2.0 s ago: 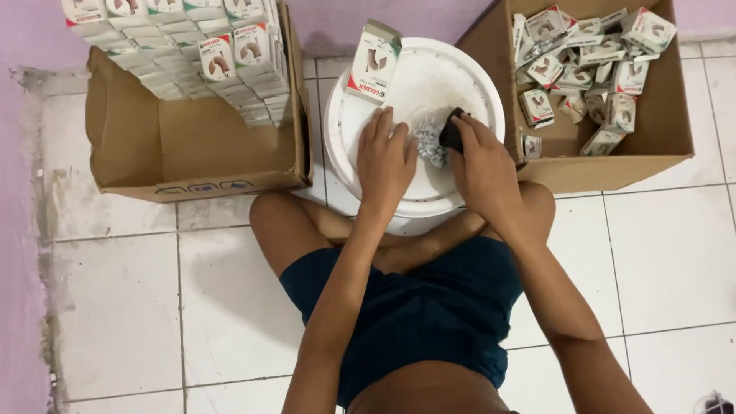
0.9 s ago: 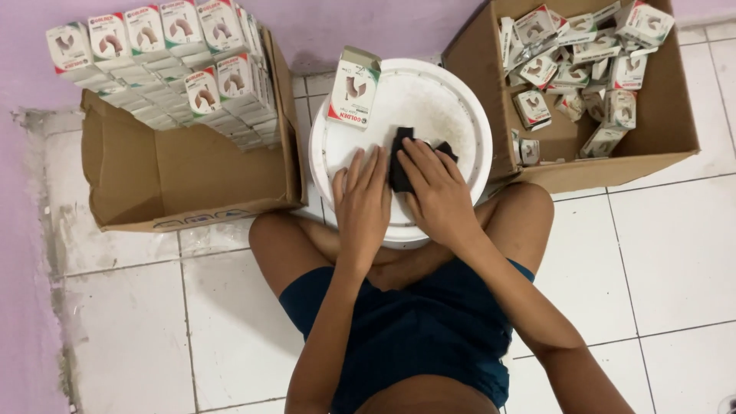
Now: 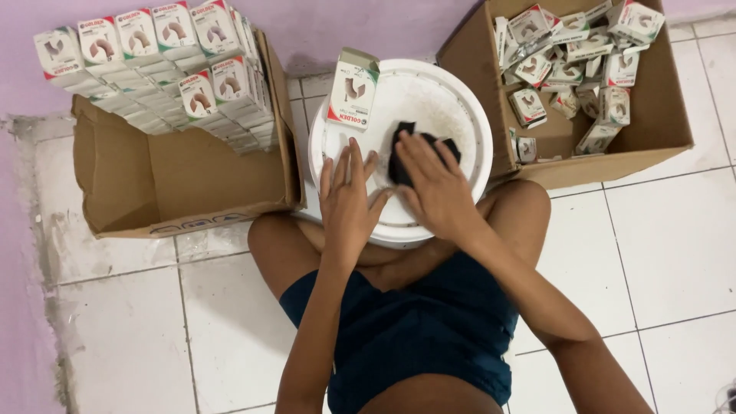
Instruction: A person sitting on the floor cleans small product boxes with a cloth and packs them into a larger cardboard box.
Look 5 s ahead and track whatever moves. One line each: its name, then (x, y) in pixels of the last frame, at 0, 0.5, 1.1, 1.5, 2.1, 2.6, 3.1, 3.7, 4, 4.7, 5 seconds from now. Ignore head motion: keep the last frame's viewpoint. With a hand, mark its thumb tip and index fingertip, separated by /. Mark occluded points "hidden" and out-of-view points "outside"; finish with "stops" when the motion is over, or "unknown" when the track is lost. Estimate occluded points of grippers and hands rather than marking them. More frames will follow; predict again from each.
black cloth: (419, 155) (458, 181) stops
small white cable clip box: (353, 91) (353, 91) (374, 145) (373, 143) (374, 148) (373, 143) (371, 143) (365, 137) (366, 139) (369, 132) (384, 138)
clear bag of cable clips: hidden (387, 176) (423, 127) (418, 144) (415, 147) (410, 143) (411, 134) (390, 115) (385, 118) hidden hidden
left hand: (388, 188)/(349, 136) (368, 145)/(348, 106) (371, 181)/(369, 116) (367, 175)/(361, 117) (365, 171)/(357, 109) (368, 170)/(355, 111) (372, 174)/(359, 119) (375, 162)/(352, 113) (375, 155)/(348, 108) (393, 149)/(351, 115) (406, 151)/(366, 119)
right hand: (404, 187)/(404, 142) (392, 197)/(380, 150) (423, 148)/(407, 102) (416, 164)/(409, 130) (411, 162)/(404, 137) (410, 163)/(396, 144) (418, 133)/(429, 96) (401, 124)/(406, 101) (396, 135)/(384, 119) (400, 133)/(392, 106) (409, 128)/(404, 109)

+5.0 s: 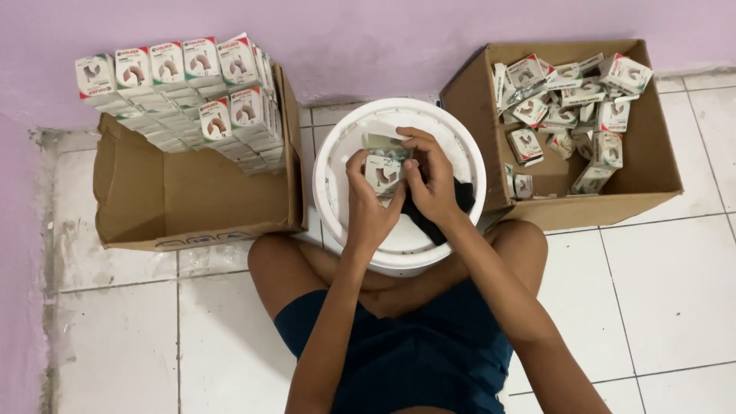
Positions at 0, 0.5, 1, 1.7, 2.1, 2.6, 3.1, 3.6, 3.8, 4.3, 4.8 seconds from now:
left hand: (404, 183)/(368, 152) (407, 186)/(362, 146) (405, 185)/(374, 153) (386, 172)/(386, 156) (384, 174)/(383, 158) (383, 173)/(385, 158) (382, 175)/(378, 164) (377, 174)/(377, 164) (375, 176)/(376, 171) (386, 180)/(372, 152) (384, 206)/(359, 135)
right hand: (408, 163)/(404, 145) (407, 160)/(417, 158) (411, 160)/(400, 157) (413, 161)/(408, 145) (408, 161)/(413, 159) (407, 164)/(413, 161) (407, 166)/(403, 158) (404, 169)/(400, 164) (404, 174)/(400, 170) (402, 171)/(398, 158) (383, 208)/(387, 174)

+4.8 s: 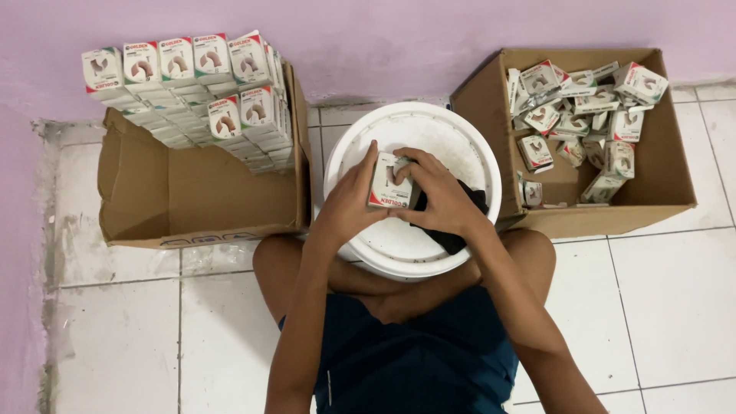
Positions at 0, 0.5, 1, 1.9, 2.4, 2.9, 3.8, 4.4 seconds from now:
small white cable clip box: (391, 181) (368, 167) (206, 117) (214, 108) (214, 107) (221, 112) stops
left hand: (396, 211)/(372, 139) (359, 203)/(350, 167) (212, 157)/(192, 133) (217, 135)/(201, 115) (219, 137)/(201, 113) (203, 133)/(185, 108) (467, 168)/(482, 143) (569, 168)/(575, 163)
right hand: (395, 215)/(400, 180) (375, 200)/(373, 165) (233, 152)/(216, 124) (228, 132)/(214, 104) (223, 134)/(216, 105) (229, 114)/(204, 83) (523, 157)/(542, 112) (599, 185)/(622, 158)

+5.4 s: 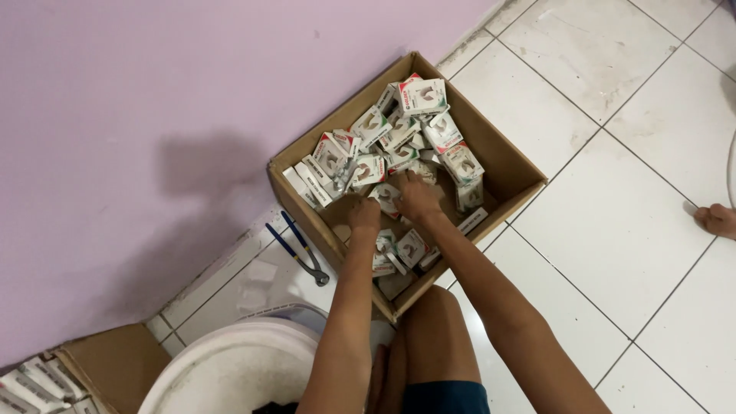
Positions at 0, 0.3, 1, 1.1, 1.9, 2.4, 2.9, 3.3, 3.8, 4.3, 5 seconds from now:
small white cable clip box: (367, 170) (364, 168) (366, 184) (370, 186) (395, 203) (375, 246) outside outside outside outside outside
left hand: (371, 215)/(370, 207) (378, 202)/(371, 204) (373, 179)/(353, 190) (372, 183)/(354, 191) (393, 198)/(383, 201) (360, 258)/(355, 213) outside outside outside outside outside
right hand: (394, 202)/(399, 177) (378, 192)/(376, 158) (381, 205)/(374, 166) (387, 209)/(375, 169) (405, 214)/(410, 186) (388, 279)/(380, 223) outside outside outside outside outside

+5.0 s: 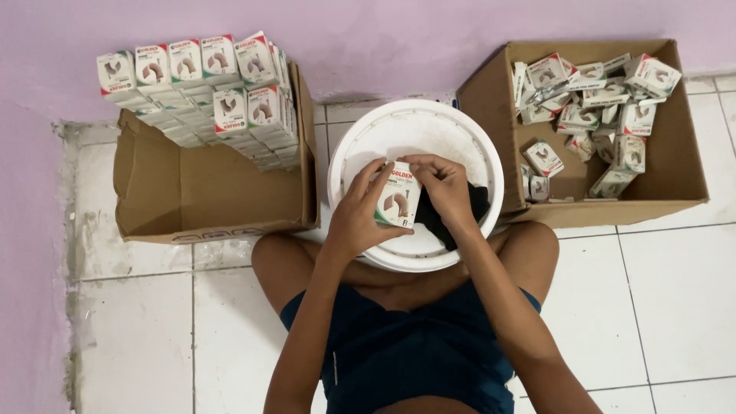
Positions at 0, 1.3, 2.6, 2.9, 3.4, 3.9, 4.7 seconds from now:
small white cable clip box: (397, 197) (399, 202) (399, 201) (402, 199) (387, 184) stops
left hand: (411, 236)/(392, 165) (411, 240)/(391, 168) (407, 240)/(393, 168) (405, 238)/(395, 170) (402, 207)/(384, 160) (410, 211)/(388, 161) (406, 212)/(388, 165)
right hand: (414, 167)/(404, 161) (406, 170)/(399, 166) (413, 177)/(398, 162) (413, 173)/(401, 162) (404, 187)/(398, 158) (393, 208)/(395, 173) (400, 201)/(399, 178)

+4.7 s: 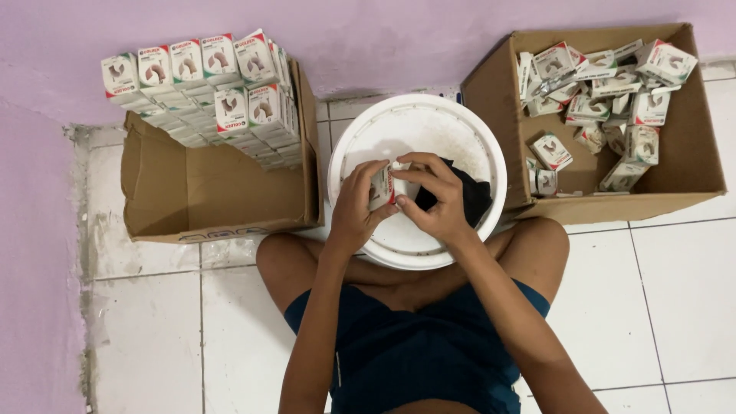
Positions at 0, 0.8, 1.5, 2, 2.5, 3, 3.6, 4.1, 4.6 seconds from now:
black cloth: (462, 195) (462, 195) (462, 195) (462, 195) (462, 195) (438, 195) (449, 183) (447, 204) (413, 204)
small white cable clip box: (385, 186) (385, 185) (384, 185) (386, 181) (382, 180) (397, 185) (402, 185) (406, 202) (398, 195)
left hand: (405, 211)/(386, 163) (404, 205)/(386, 162) (406, 204)/(385, 158) (397, 196)/(382, 156) (395, 191)/(379, 151) (411, 199)/(400, 157) (398, 208)/(399, 170) (411, 234)/(409, 164) (412, 231)/(396, 154)
right hand: (398, 200)/(396, 177) (397, 198)/(401, 174) (398, 194)/(393, 167) (398, 192)/(391, 164) (389, 206)/(386, 157) (431, 206)/(436, 175) (450, 207)/(445, 171) (455, 224)/(442, 184) (417, 228)/(406, 194)

